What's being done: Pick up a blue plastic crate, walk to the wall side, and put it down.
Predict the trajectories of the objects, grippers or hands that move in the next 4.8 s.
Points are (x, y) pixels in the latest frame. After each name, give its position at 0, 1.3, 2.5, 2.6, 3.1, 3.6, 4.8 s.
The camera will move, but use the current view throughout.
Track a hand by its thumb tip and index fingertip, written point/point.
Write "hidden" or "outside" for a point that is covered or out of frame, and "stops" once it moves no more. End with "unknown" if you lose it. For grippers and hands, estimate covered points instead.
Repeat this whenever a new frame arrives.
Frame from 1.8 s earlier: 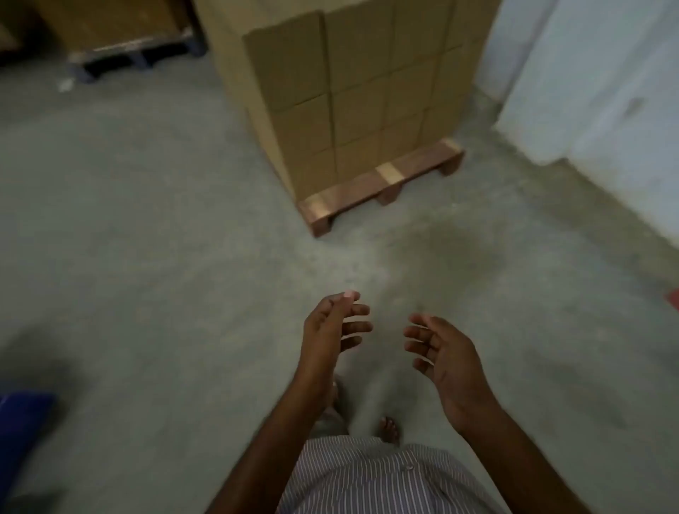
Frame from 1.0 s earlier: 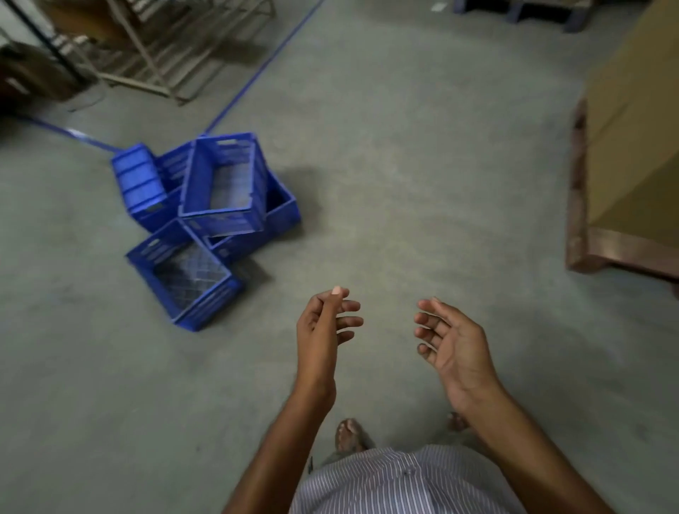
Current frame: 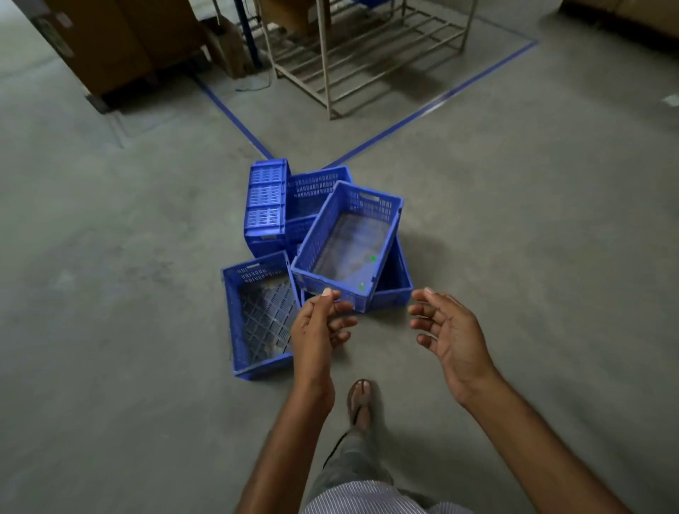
blue plastic crate with solid green-spotted bottom: (349, 245) (349, 245) (348, 245) (346, 250) (345, 257) (351, 246) (417, 271)
left hand: (331, 293)/(344, 298) (346, 234)/(353, 234) (314, 263)/(323, 279) (315, 258)/(321, 276) (314, 260)/(322, 281) (306, 262)/(323, 264) (543, 386)/(543, 362)
right hand: (423, 293)/(411, 296) (374, 195)/(373, 200) (363, 203)/(361, 199) (367, 197)/(367, 188) (358, 185)/(365, 197) (359, 168)/(370, 176) (384, 129)/(399, 160)

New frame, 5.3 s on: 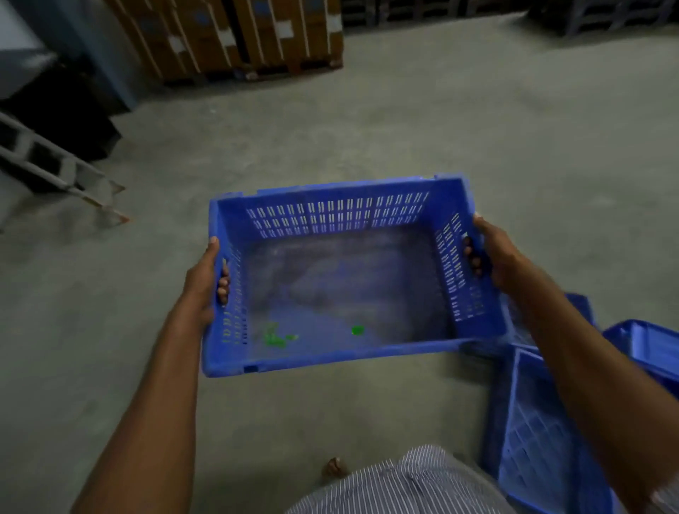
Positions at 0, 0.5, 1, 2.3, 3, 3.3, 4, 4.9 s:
blue plastic crate with solid green-spotted bottom: (348, 278) (231, 252) (134, 255) outside outside outside outside outside
left hand: (216, 237)/(222, 272) (101, 236)/(107, 259) outside outside outside outside outside outside
right hand: (467, 214)/(462, 242) (295, 173)/(299, 191) (160, 169)/(167, 180) outside outside outside outside outside

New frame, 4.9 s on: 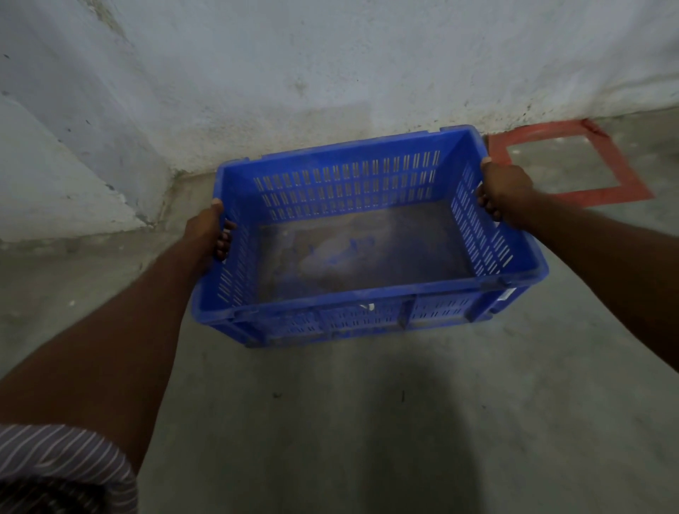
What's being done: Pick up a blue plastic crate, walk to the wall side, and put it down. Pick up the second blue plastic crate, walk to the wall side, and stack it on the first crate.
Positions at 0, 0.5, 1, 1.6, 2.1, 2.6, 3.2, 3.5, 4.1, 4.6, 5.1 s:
left hand: (218, 201)/(233, 227) (217, 199)/(233, 227) (170, 139)/(152, 159) unknown
right hand: (487, 158)/(477, 188) (488, 157)/(481, 192) (604, 189)/(610, 188) unknown

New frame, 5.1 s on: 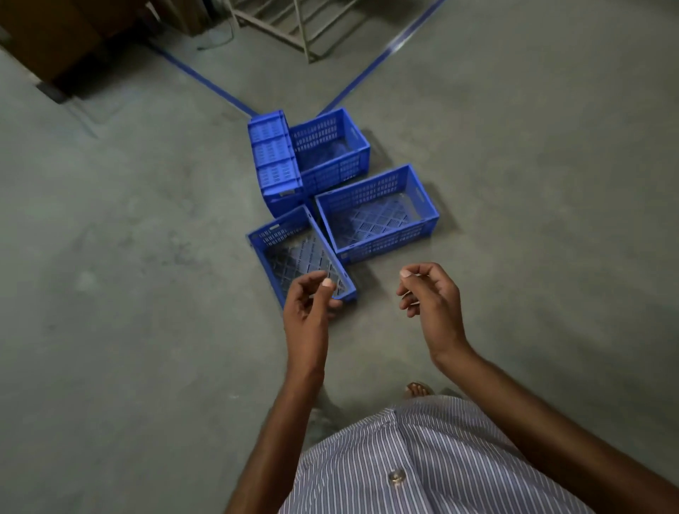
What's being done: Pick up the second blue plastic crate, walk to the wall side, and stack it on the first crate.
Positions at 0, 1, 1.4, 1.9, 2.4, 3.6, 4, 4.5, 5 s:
blue plastic crate with lattice bottom: (299, 260) (299, 260) (299, 260) (306, 259) (305, 260) (315, 304) (337, 325) (327, 313) (298, 310)
left hand: (324, 280)/(323, 274) (246, 219)/(248, 219) (263, 259)/(263, 260) (302, 316)/(301, 316) (292, 307)/(292, 307) (279, 261)/(281, 261) (275, 247)/(281, 265) (255, 238)/(248, 254) (255, 190)/(239, 207)
right hand: (400, 271)/(401, 273) (307, 240)/(296, 242) (301, 279)/(291, 277) (331, 316)/(327, 312) (332, 310)/(324, 303) (297, 264)/(300, 276) (274, 245)/(270, 262) (307, 272)/(308, 303) (332, 360)/(305, 367)

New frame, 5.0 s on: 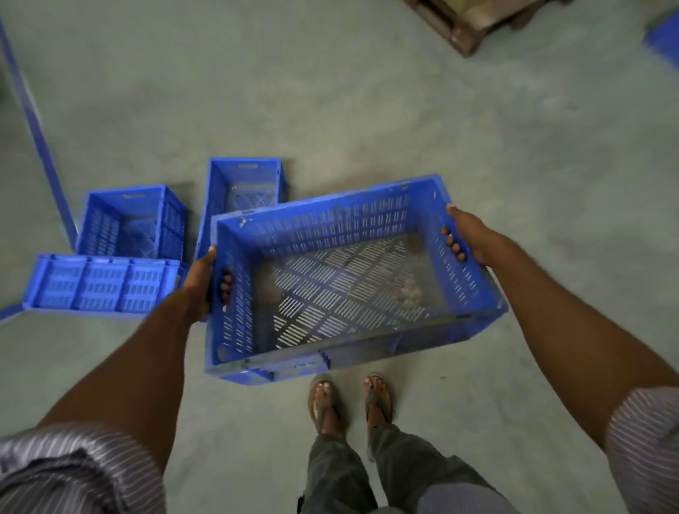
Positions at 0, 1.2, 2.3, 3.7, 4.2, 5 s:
blue plastic crate with lattice bottom: (348, 281) (647, 179) outside outside outside outside
left hand: (214, 244)/(227, 272) (555, 39)/(526, 89) outside outside outside outside
right hand: (450, 205)/(447, 233) outside outside outside outside outside

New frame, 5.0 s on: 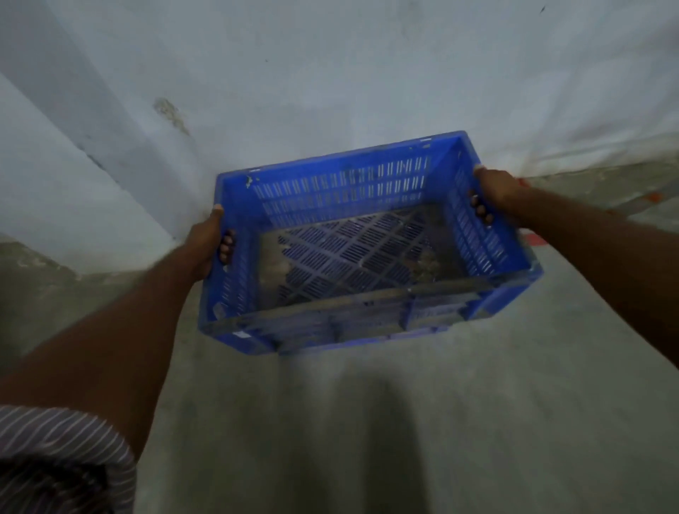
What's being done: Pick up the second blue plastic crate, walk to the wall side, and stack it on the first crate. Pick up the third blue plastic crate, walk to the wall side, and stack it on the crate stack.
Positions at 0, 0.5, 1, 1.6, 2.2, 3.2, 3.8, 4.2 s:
blue plastic crate with lattice bottom: (361, 244) (351, 228) (353, 236) (355, 250) (355, 250) (354, 243) stops
left hand: (220, 202)/(233, 234) (223, 195)/(243, 222) (227, 204)/(247, 230) (228, 215)/(247, 242) (228, 213)/(247, 240) (139, 243)/(137, 231) unknown
right hand: (475, 165)/(469, 193) (450, 156)/(446, 182) (455, 162)/(453, 189) (458, 172)/(456, 197) (462, 175)/(457, 205) (500, 227)/(500, 195) unknown

